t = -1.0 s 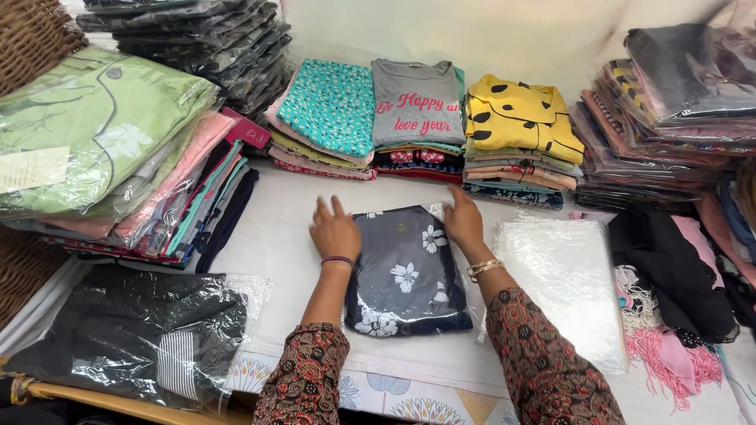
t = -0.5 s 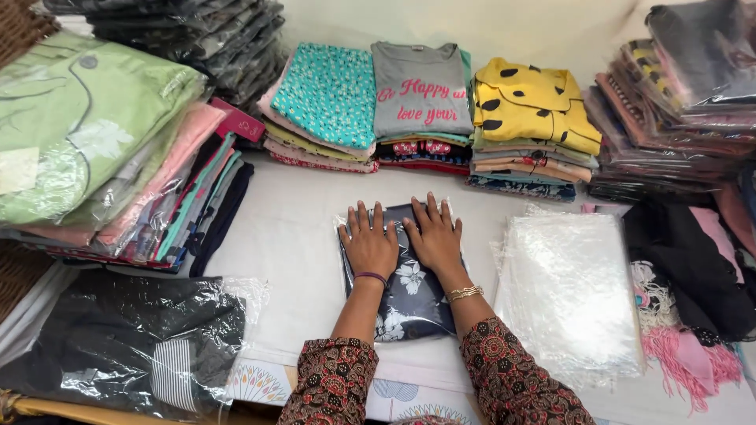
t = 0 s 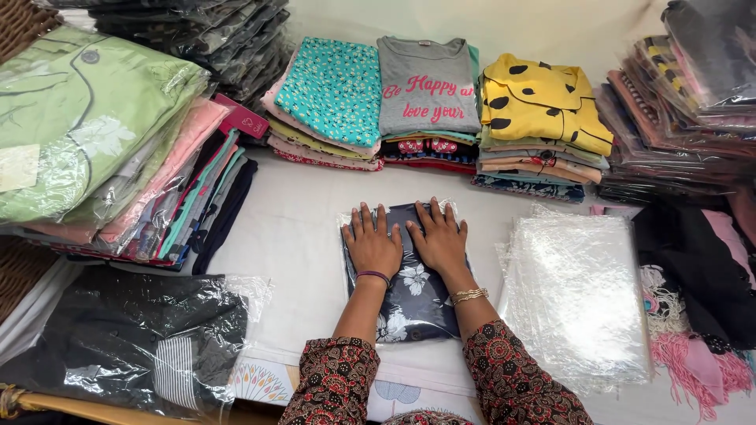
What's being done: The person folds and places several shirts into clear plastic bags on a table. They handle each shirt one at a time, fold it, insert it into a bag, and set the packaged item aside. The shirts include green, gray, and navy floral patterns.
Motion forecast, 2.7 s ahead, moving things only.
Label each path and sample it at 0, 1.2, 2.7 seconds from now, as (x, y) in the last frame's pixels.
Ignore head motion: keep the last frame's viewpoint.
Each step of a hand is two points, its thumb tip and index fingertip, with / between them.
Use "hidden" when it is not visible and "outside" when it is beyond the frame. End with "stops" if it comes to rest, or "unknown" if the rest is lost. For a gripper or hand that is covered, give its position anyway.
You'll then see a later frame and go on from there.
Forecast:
bagged navy floral shirt: (409, 275) (415, 297) (67, 106)
left hand: (396, 226)/(379, 205) (393, 231)/(379, 213) (342, 222)/(339, 222)
right hand: (408, 225)/(419, 203) (448, 219)/(438, 219) (181, 82)/(187, 80)

